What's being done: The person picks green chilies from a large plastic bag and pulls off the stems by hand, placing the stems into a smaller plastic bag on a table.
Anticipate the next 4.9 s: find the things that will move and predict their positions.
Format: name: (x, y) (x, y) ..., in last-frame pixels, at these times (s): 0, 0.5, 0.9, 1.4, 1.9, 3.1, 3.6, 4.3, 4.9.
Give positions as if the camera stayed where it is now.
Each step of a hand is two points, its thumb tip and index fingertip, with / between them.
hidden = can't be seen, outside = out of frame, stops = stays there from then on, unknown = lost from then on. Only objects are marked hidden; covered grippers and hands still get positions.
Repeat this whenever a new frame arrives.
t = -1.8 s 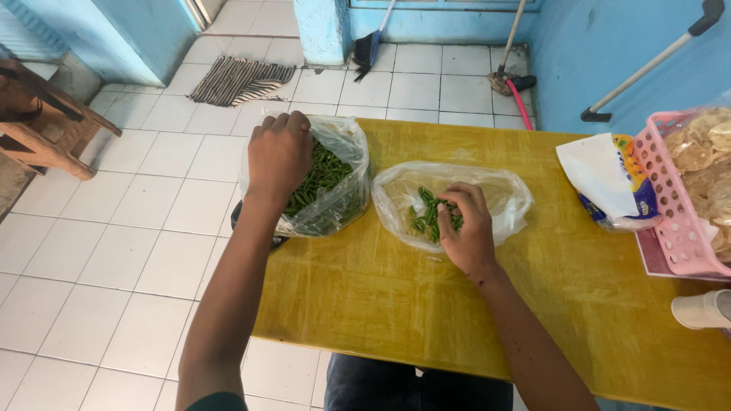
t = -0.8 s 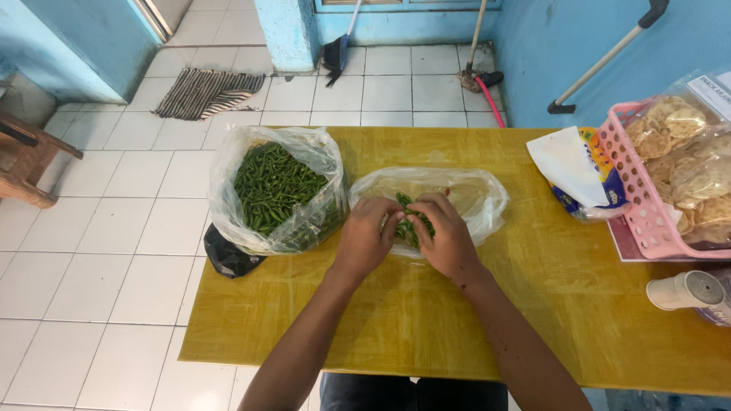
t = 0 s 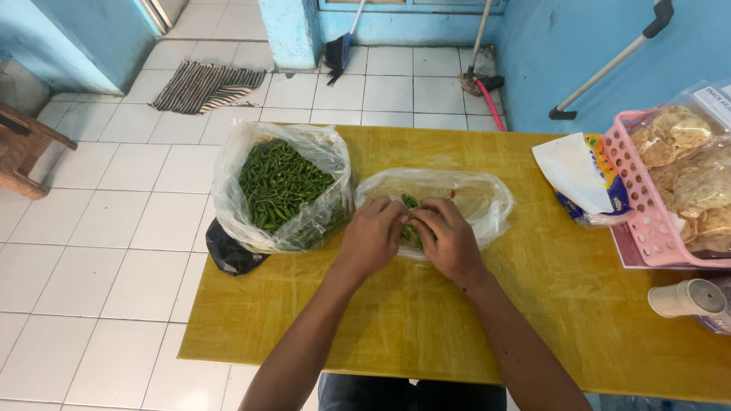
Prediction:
left hand: (403, 218)/(404, 214) (405, 214)/(403, 217) (400, 212)/(401, 205) (385, 203)/(385, 198) (257, 155)/(259, 149) (401, 202)/(395, 201) (403, 214)/(402, 208) (402, 218)/(405, 212) (399, 208)/(402, 216)
right hand: (414, 222)/(415, 211) (414, 219)/(414, 211) (421, 214)/(421, 200) (426, 210)/(432, 187) (423, 211)/(429, 191) (414, 220)/(422, 200) (417, 220)/(420, 209) (415, 223)/(416, 213) (422, 215)/(417, 211)

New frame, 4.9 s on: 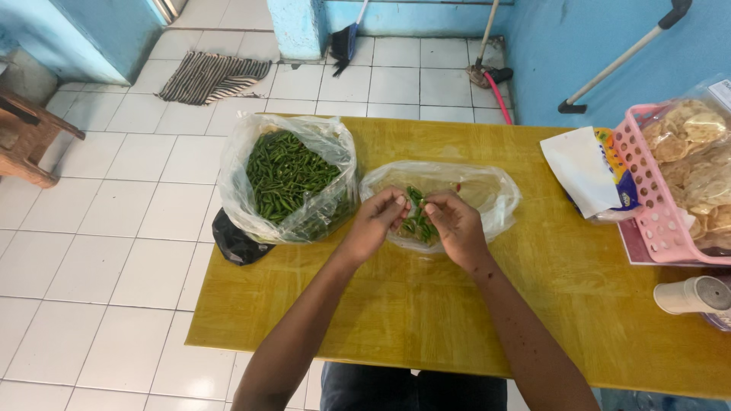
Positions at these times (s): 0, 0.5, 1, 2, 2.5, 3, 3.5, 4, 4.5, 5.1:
left hand: (405, 200)/(408, 208) (334, 187)/(338, 177) (265, 152)/(270, 151) (336, 165)/(334, 157) (410, 212)/(409, 204) (409, 215)/(411, 209) (406, 214)/(408, 209) (407, 206)/(403, 213) (366, 188)/(368, 183) (306, 167)/(297, 161)
right hand: (428, 207)/(423, 204) (423, 211)/(424, 203) (428, 207)/(430, 191) (420, 211)/(426, 198) (418, 219)/(417, 206) (421, 213)/(424, 203) (418, 218)/(419, 208) (427, 207)/(425, 205) (428, 210)/(433, 192) (426, 211)/(429, 195)

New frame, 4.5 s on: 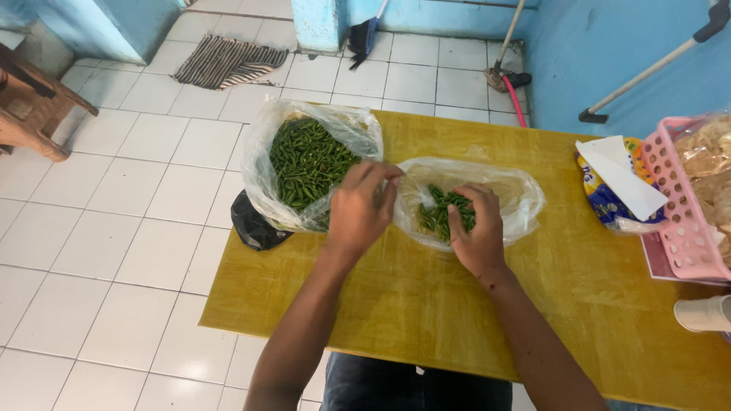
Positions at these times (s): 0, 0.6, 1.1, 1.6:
left hand: (394, 180)/(396, 175) (329, 155)/(320, 149) (325, 154)/(317, 144) (317, 150)/(307, 143)

